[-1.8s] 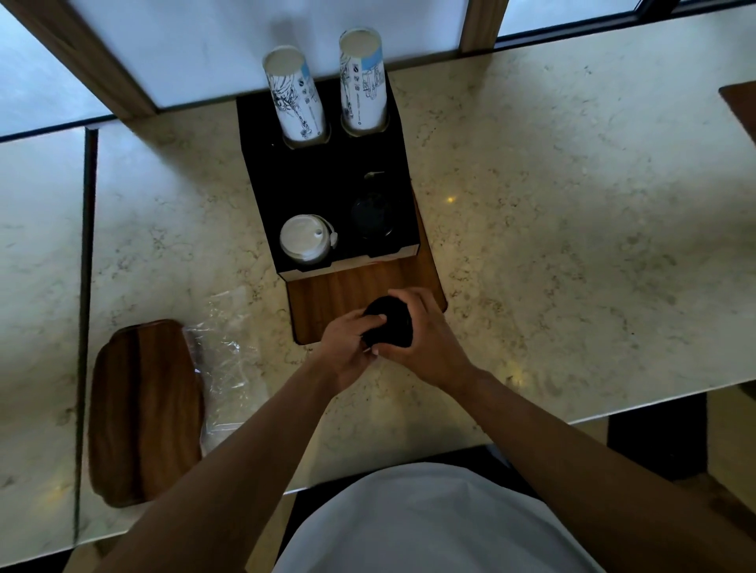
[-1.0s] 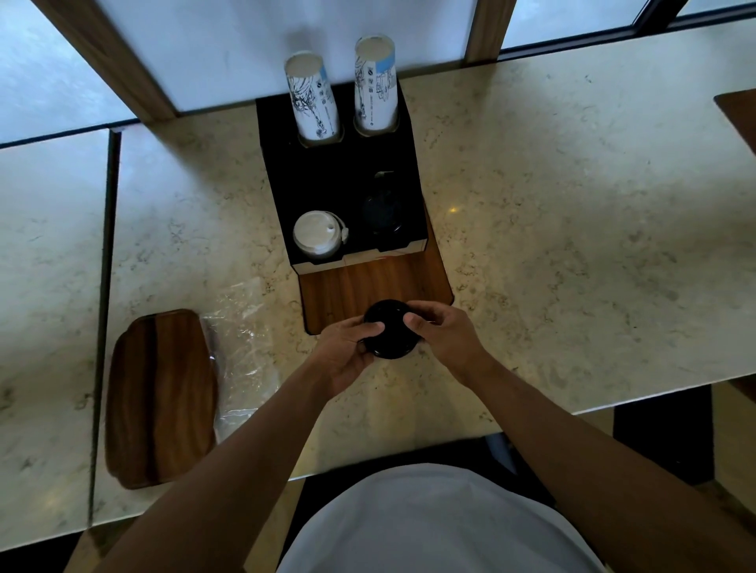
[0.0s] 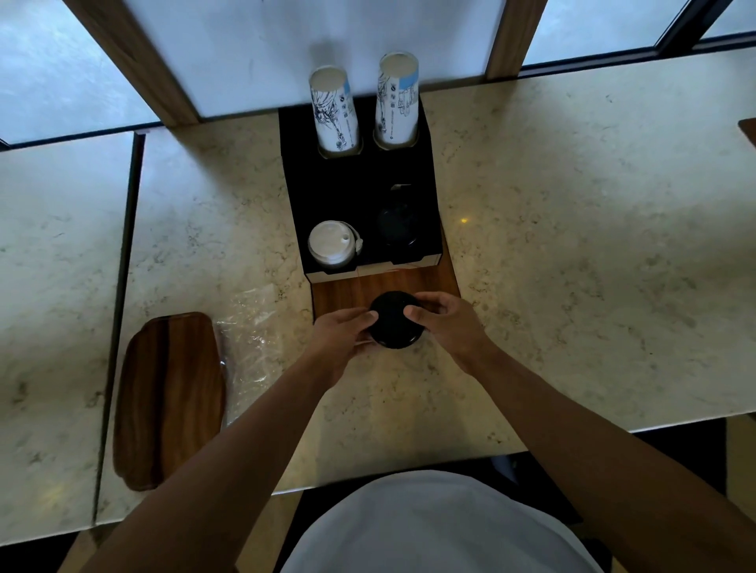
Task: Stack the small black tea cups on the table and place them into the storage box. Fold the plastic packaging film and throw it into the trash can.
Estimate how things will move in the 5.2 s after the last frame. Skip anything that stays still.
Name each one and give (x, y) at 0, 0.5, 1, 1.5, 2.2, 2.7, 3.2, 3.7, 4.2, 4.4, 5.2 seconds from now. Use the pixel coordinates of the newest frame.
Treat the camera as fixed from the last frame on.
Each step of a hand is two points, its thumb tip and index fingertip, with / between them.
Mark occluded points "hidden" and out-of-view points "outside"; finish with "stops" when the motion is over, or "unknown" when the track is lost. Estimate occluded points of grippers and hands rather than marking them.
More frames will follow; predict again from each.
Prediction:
stack of small black cups: (396, 319) (396, 249) (398, 210) (397, 217) (397, 211) (397, 222) stops
clear plastic packaging film: (250, 357) (250, 357) (250, 357) (250, 357) (250, 357) (250, 357) (250, 357) (279, 379) (293, 375) (305, 357) (372, 311)
left hand: (373, 315)/(375, 313) (378, 257)/(375, 254) (378, 224)/(376, 232) (380, 232)/(379, 242) (377, 226)/(375, 239) (351, 262)/(362, 269) (274, 333)/(281, 340) (210, 390)/(224, 397) (243, 392)/(244, 399) (264, 380)/(266, 387) (333, 334)/(340, 335)
right hand: (405, 309)/(413, 296) (410, 233)/(418, 221) (420, 202)/(420, 193) (418, 210)/(417, 199) (414, 210)/(420, 194) (427, 251)/(431, 240) (342, 336)/(341, 331) (289, 383)/(291, 394) (291, 381)/(291, 386) (304, 364)/(304, 369) (396, 320)/(390, 327)

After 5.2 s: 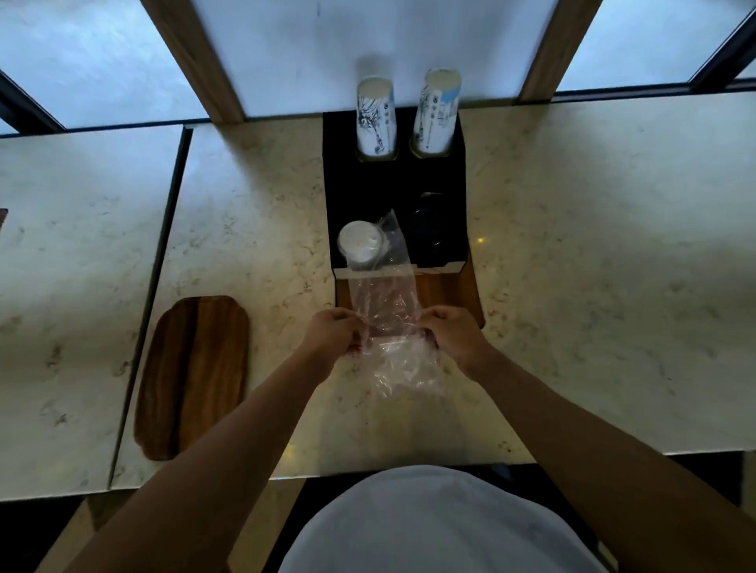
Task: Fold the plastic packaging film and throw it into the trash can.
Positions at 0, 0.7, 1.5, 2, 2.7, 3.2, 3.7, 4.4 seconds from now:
clear plastic packaging film: (391, 313) (390, 300) (393, 315) (394, 317) (395, 316) (400, 334) (397, 358) (386, 328)
left hand: (355, 328)/(363, 329) (354, 341)/(368, 320) (374, 328)/(372, 330) (373, 321)/(382, 322) (356, 322)/(377, 314) (380, 342)/(377, 323) (382, 351)/(385, 320) (375, 333)/(378, 317)
right hand: (417, 320)/(411, 326) (432, 323)/(414, 313) (418, 326)/(412, 335) (419, 317)/(412, 324) (429, 294)/(416, 307) (417, 327)/(427, 318) (404, 335)/(402, 324) (389, 339)/(384, 313)

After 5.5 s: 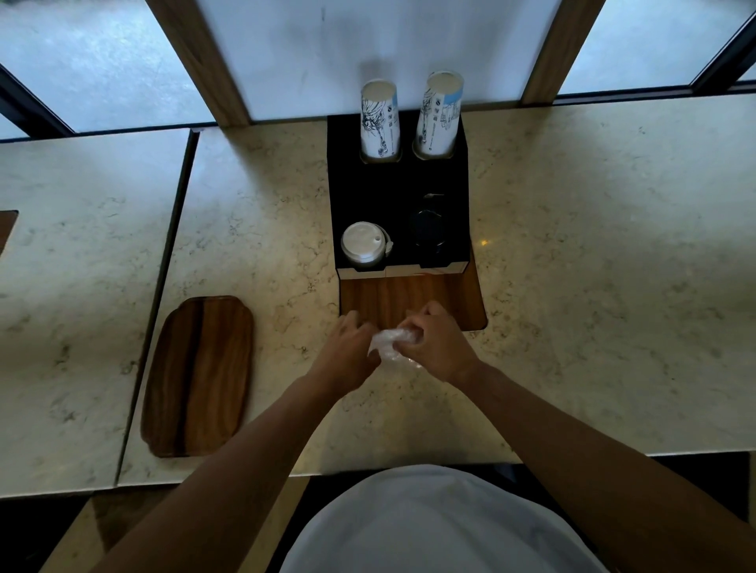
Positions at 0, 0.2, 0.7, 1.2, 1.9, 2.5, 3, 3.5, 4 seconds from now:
clear plastic packaging film: (395, 345) (389, 345) (401, 345) (477, 383) (741, 554) (658, 557) (556, 499) (536, 486) (553, 492)
left hand: (376, 351)/(375, 334) (375, 346)/(371, 338) (383, 346)/(378, 336) (462, 385)/(453, 372) (719, 538)/(722, 522) (645, 534)/(659, 531) (550, 486)/(558, 485) (541, 477)/(533, 466) (559, 480)/(552, 465)
right hand: (394, 344)/(398, 329) (394, 344)/(397, 333) (405, 357)/(423, 326) (496, 399)/(506, 373) outside (654, 570)/outside (557, 508)/(562, 510) (539, 491)/(536, 494) (570, 515)/(561, 511)

